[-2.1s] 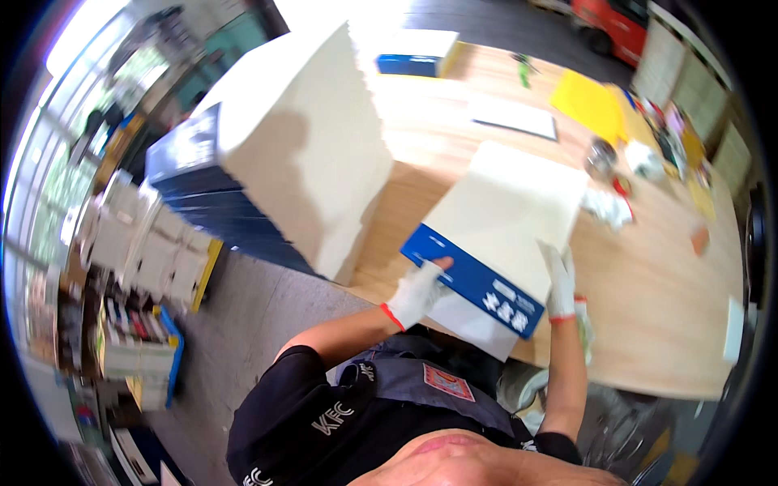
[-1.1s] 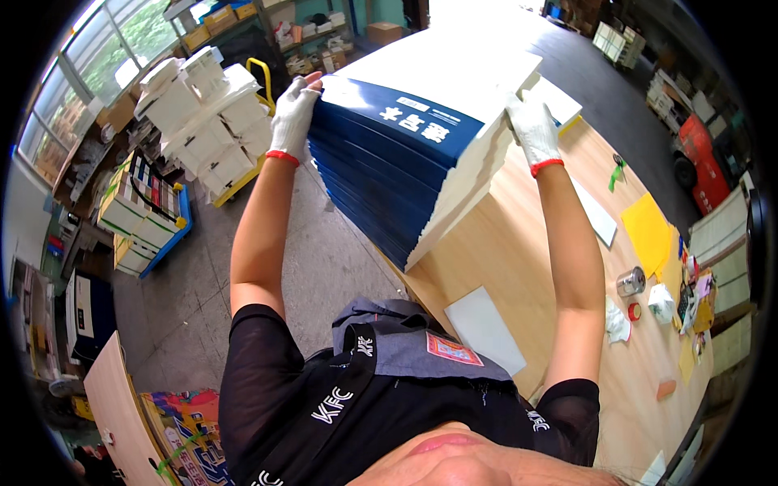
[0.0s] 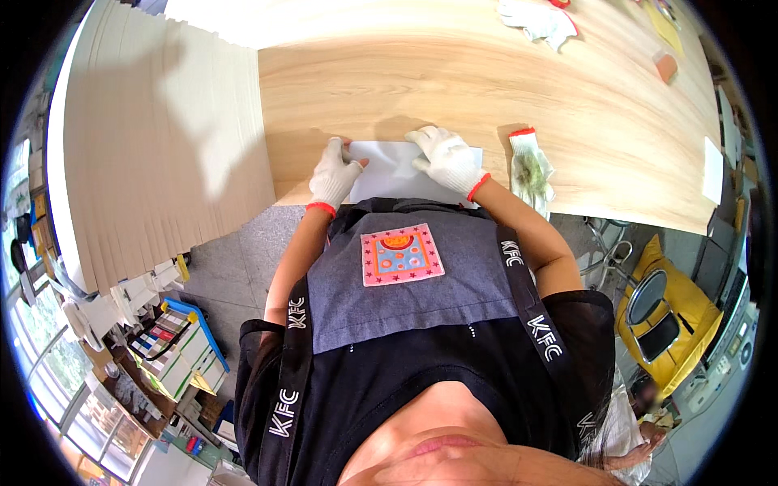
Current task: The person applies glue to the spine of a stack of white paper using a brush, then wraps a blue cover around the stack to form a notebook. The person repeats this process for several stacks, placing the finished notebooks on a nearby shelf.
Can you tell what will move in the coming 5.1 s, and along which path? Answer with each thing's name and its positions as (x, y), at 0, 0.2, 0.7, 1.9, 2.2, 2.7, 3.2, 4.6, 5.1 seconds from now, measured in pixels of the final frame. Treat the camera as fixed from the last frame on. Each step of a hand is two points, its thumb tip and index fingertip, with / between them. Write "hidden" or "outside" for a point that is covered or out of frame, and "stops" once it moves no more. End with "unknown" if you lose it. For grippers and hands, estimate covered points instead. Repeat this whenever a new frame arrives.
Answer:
bunch of blue covers with white backs: (411, 171) (407, 175) (411, 128) (302, 29) (291, 18) (339, 6) outside (378, 176) (373, 219)
bunch of blue covers with white backs: outside outside outside outside outside outside outside (379, 179) (370, 224)
left hand: (361, 162)/(345, 144) (361, 156)/(346, 139) (319, 141)/(333, 132) (326, 20)/(346, 18) (329, 9)/(350, 4) outside outside (324, 182)/(309, 176) (330, 227)/(318, 218)
right hand: (418, 160)/(413, 137) (412, 161)/(411, 145) (498, 72)/(480, 69) (430, 24)/(394, 30) (419, 44)/(406, 59) (417, 33)/(422, 46) outside (429, 158)/(440, 131) (426, 199)/(433, 161)

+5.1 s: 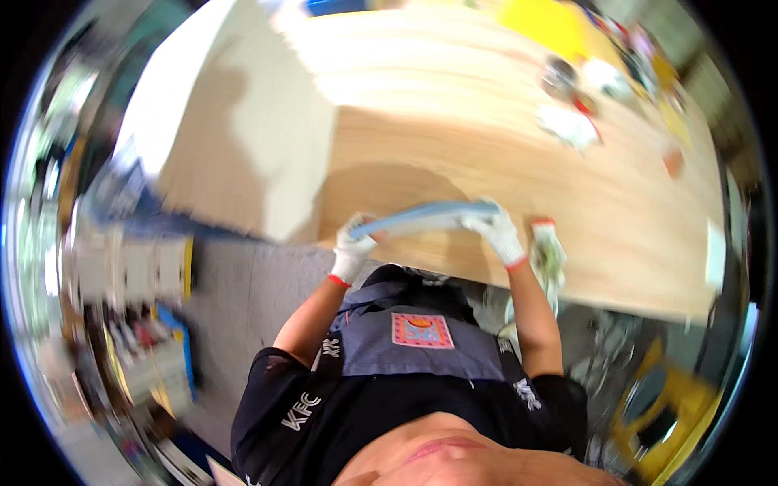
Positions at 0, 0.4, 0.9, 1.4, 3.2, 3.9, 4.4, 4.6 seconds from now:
bunch of blue covers with white backs: (425, 217) (368, 305) (253, 318) (206, 348) (170, 442) (150, 421) (125, 391) (121, 383)
bunch of blue covers with white backs: (425, 213) (362, 310) (242, 326) (198, 351) (169, 443) (149, 422) (124, 392) (120, 384)
left hand: (383, 234)/(376, 226) (350, 307)/(353, 303) (262, 329)/(269, 319) (227, 364)/(231, 356) (182, 442)/(185, 441) (160, 422)/(163, 420) (169, 427)/(171, 426) (156, 412)/(158, 411)
right hand: (462, 223)/(470, 203) (403, 272)/(395, 263) (252, 290)/(254, 283) (195, 326)/(206, 326) (170, 437)/(174, 436) (151, 421)/(153, 420) (130, 390)/(131, 387) (126, 383)/(128, 380)

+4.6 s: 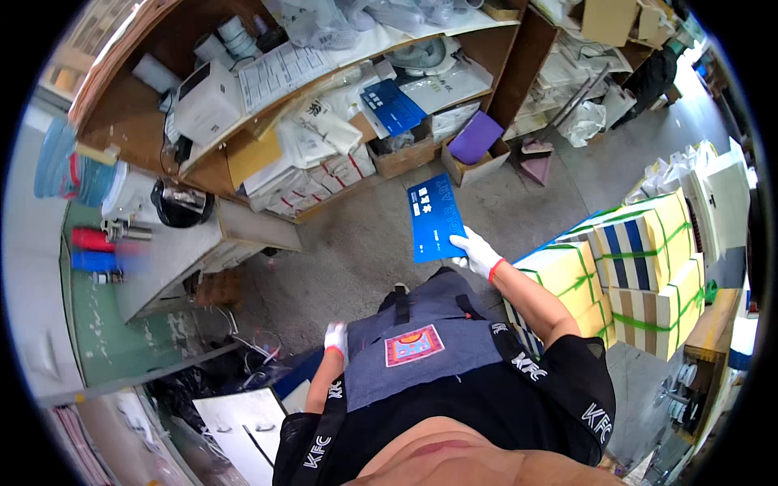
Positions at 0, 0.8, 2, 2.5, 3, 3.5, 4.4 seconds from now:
bunch of blue covers with white backs: (436, 219) (390, 118) (390, 128) (393, 113) stops
bunch of blue covers with white backs: (436, 219) (390, 118) (390, 128) (393, 113) stops
translucent plastic bag of net-wrapped fruit: (310, 22) (310, 22) (310, 22) (310, 22) (296, 26) (303, 23) outside
left hand: (342, 321)/(344, 318) (360, 128)/(356, 122) (363, 124)/(364, 123) (383, 162)/(379, 161) (341, 60)/(342, 41) (343, 53)/(360, 46) (260, 19)/(266, 7)
right hand: (450, 236)/(448, 229) (405, 121)/(408, 118) (390, 115)/(406, 102) (450, 213)/(457, 209) (486, 282)/(494, 283) (465, 263)/(474, 264) (267, 3)/outside

